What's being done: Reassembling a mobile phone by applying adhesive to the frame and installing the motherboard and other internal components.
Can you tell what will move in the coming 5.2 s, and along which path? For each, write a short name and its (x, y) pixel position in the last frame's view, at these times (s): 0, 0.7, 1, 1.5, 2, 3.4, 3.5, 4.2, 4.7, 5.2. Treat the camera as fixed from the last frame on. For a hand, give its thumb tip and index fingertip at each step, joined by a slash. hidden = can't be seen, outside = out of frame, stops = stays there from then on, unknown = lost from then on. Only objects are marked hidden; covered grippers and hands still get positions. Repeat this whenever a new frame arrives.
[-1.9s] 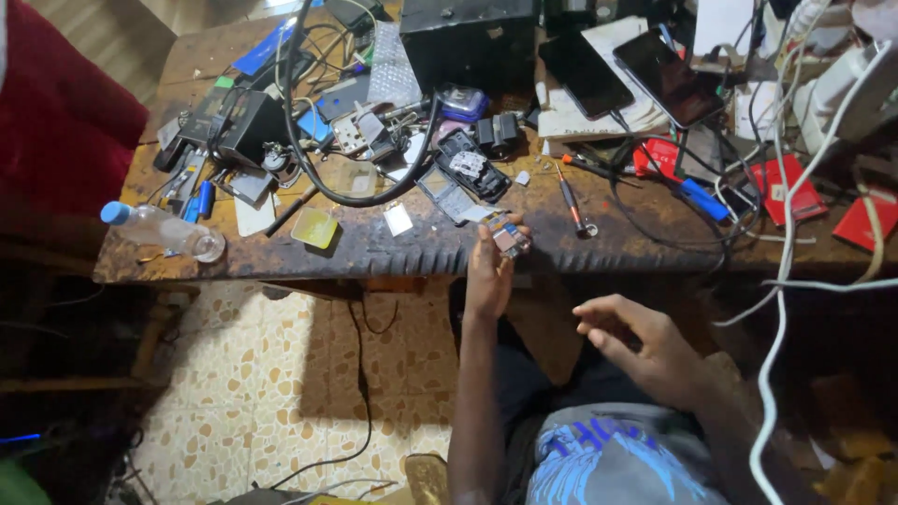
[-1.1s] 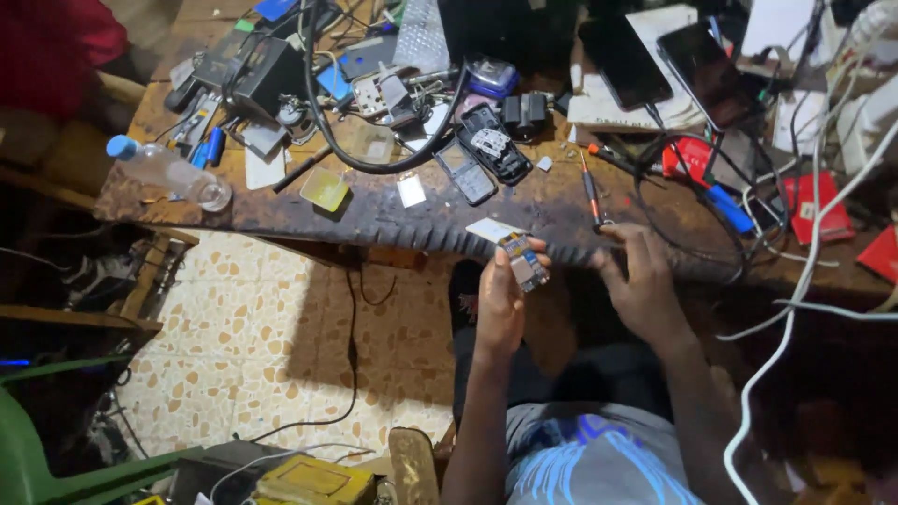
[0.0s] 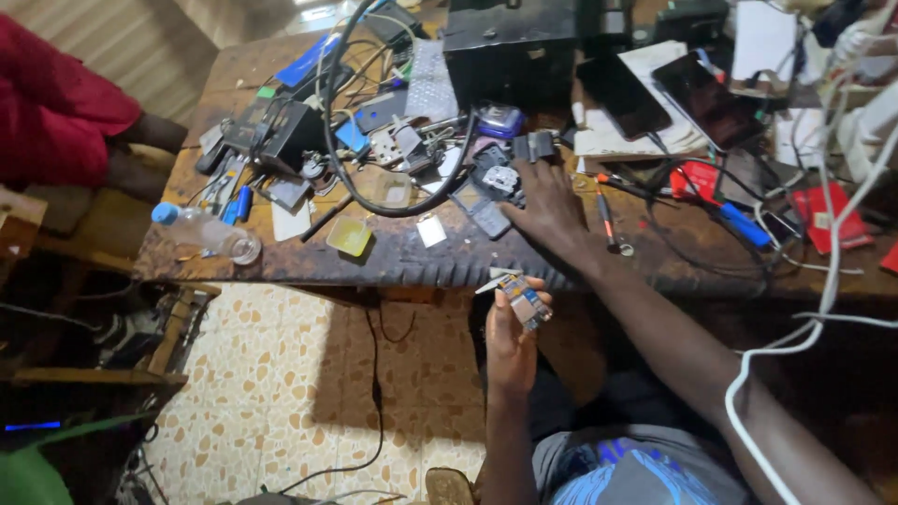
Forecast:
phone motherboard with screen: (523, 300) (508, 300) (510, 301) (520, 299) (525, 308) (613, 284) (615, 293) (625, 305) (631, 297) (639, 282)
black phone battery: hidden hidden hidden hidden hidden (652, 264) (644, 264) (633, 290) (636, 285) (647, 282)
dark phone back cover: (483, 212) (494, 185) (493, 193) (506, 192) stops
left hand: (494, 295)/(536, 284) (480, 295)/(519, 284) (483, 294)/(522, 284) (492, 294)/(529, 284) (488, 304)/(541, 290) (585, 267)/(631, 272) (591, 277)/(638, 280) (601, 287)/(644, 293) (589, 279)/(645, 285) (649, 307)/(655, 292)
right hand: (505, 211)/(515, 165) (498, 199)/(499, 176) (523, 196)/(499, 187) (518, 209)/(515, 177) (520, 211)/(517, 186) (653, 262)/(638, 226) (645, 263)/(639, 228) (648, 325)/(628, 259) (649, 318)/(634, 256) (657, 317)/(649, 253)

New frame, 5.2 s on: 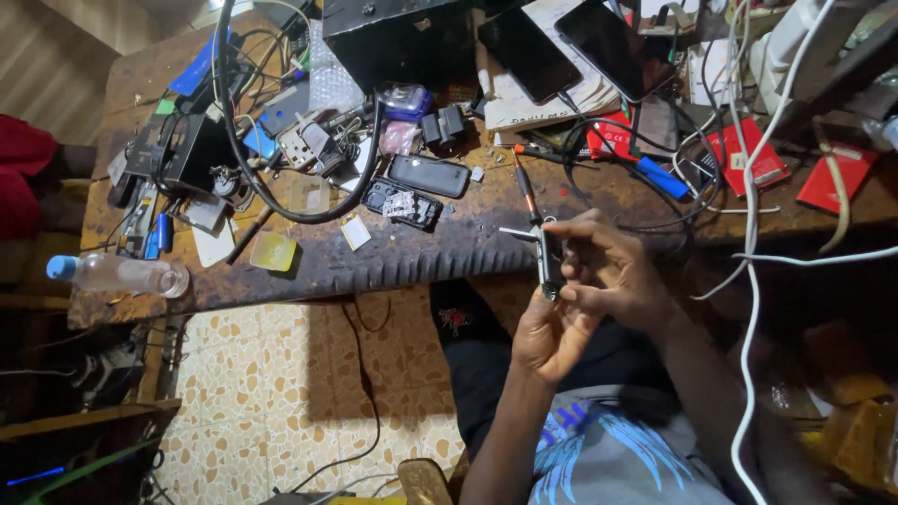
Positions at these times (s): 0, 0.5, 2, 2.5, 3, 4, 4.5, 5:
phone motherboard with screen: (543, 261) (559, 263) (518, 441) (539, 329) (465, 236) (448, 229) stops
orange and black screwdriver: (525, 185) (525, 185) hidden hidden (514, 180) (549, 207) (523, 196) (517, 197)
left hand: (557, 284)/(563, 267) (557, 274)/(570, 275) (580, 442)/(589, 449) (547, 349)/(514, 315) (473, 247)/(471, 257) (455, 239)/(456, 252) stops
right hand: (560, 296)/(549, 229) (571, 300)/(563, 231) (694, 383)/(708, 415) (590, 338)/(562, 311) (523, 212)/(527, 197) (542, 210)/(525, 194) (495, 203)/(494, 204) (491, 205)/(490, 206)

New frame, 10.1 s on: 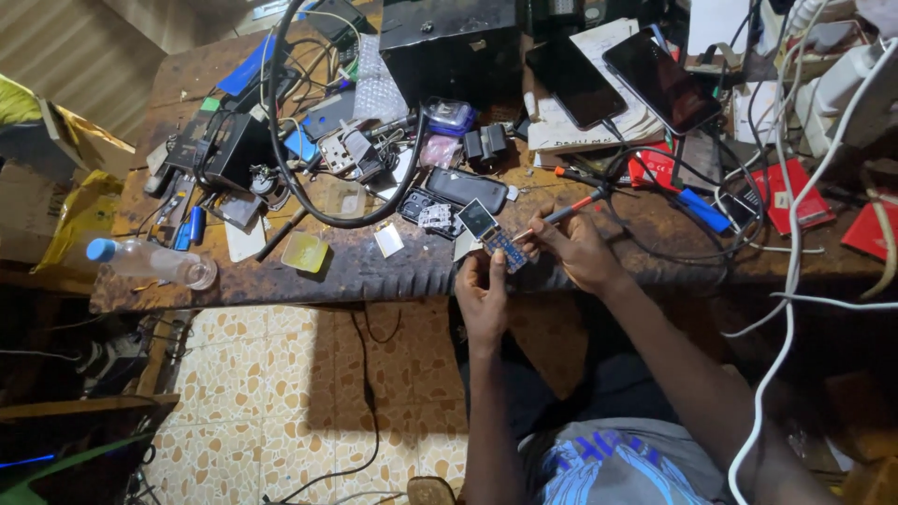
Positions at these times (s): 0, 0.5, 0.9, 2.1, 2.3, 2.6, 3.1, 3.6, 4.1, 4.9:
orange and black screwdriver: (561, 215) (562, 213) (562, 214) (561, 214) (562, 214) (561, 215) (549, 203) (538, 193) (528, 182) (528, 182)
white keypad membrane: (435, 216) (435, 216) (435, 216) (435, 216) (435, 216) (435, 216) (435, 216) (435, 216) (429, 213) (515, 178)
right hand: (534, 220)/(533, 222) (532, 220)/(533, 223) (533, 221)/(531, 224) (532, 220)/(533, 223) (532, 220)/(532, 223) (532, 221)/(532, 224) (541, 193)/(547, 175) (470, 200)/(462, 188) (443, 223)/(440, 205) (516, 200)/(503, 198)

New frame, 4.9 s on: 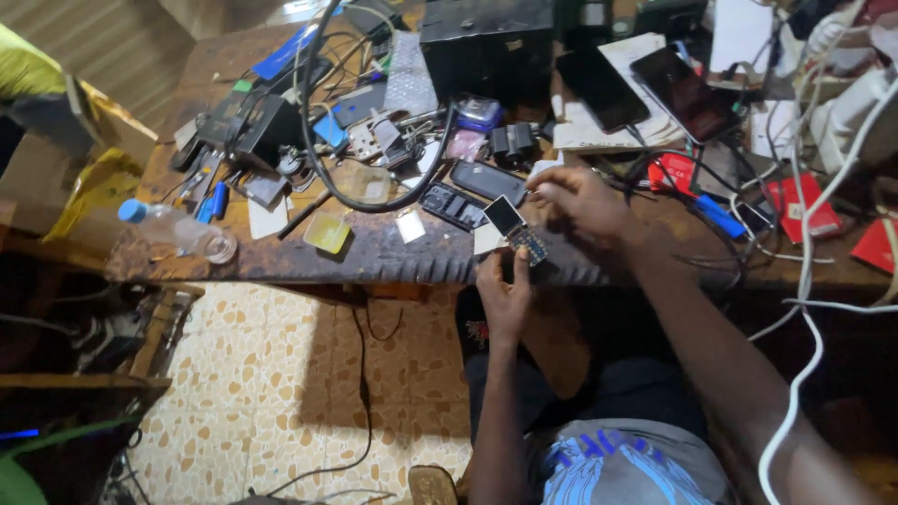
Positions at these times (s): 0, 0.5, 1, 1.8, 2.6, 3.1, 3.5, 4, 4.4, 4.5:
phone motherboard with screen: (521, 236) (519, 239) (516, 239) (515, 235) (496, 249) (505, 257) (509, 228) (523, 226) stops
white keypad membrane: (542, 174) (516, 182) (548, 163) (561, 212) (592, 201) (592, 201) (592, 201) (579, 207) (570, 210) (572, 212)
left hand: (520, 249)/(521, 261) (518, 249)/(520, 266) (519, 249)/(518, 265) (516, 247)/(517, 258) (495, 269)/(506, 263) (507, 274)/(520, 269) (514, 237)/(522, 250) (523, 237)/(523, 253) stops
right hand: (541, 195)/(528, 192) (512, 203)/(502, 204) (537, 188)/(525, 182) (547, 224)/(539, 213) (512, 297)/(509, 215) (520, 300)/(520, 223) (583, 236)/(578, 201) (560, 214)/(558, 198) (565, 228)/(561, 187) (566, 227)/(561, 184)

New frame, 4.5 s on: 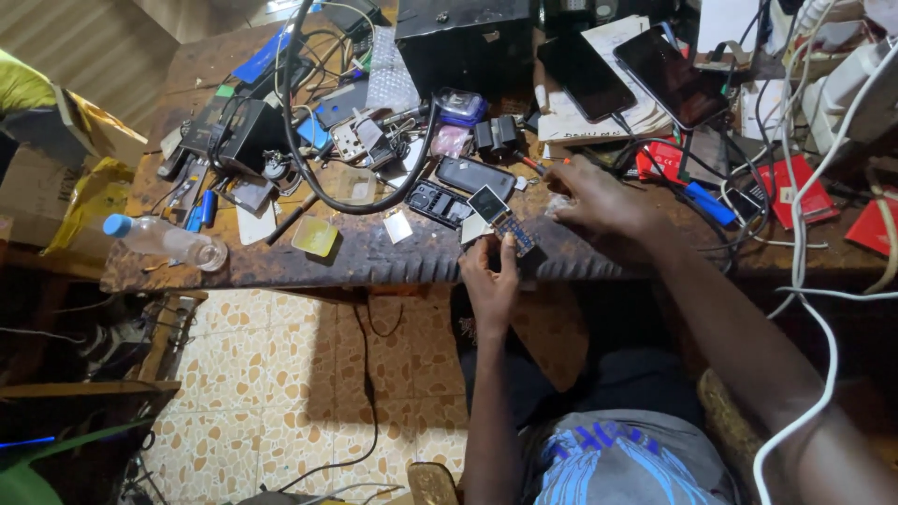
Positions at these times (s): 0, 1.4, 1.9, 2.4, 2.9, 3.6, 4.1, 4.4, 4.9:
white keypad membrane: (558, 206) (532, 219) (531, 222) (528, 223) (528, 223) (527, 225) stops
right hand: (554, 220)/(548, 177) (530, 224)/(526, 221) (525, 229)/(523, 223) stops

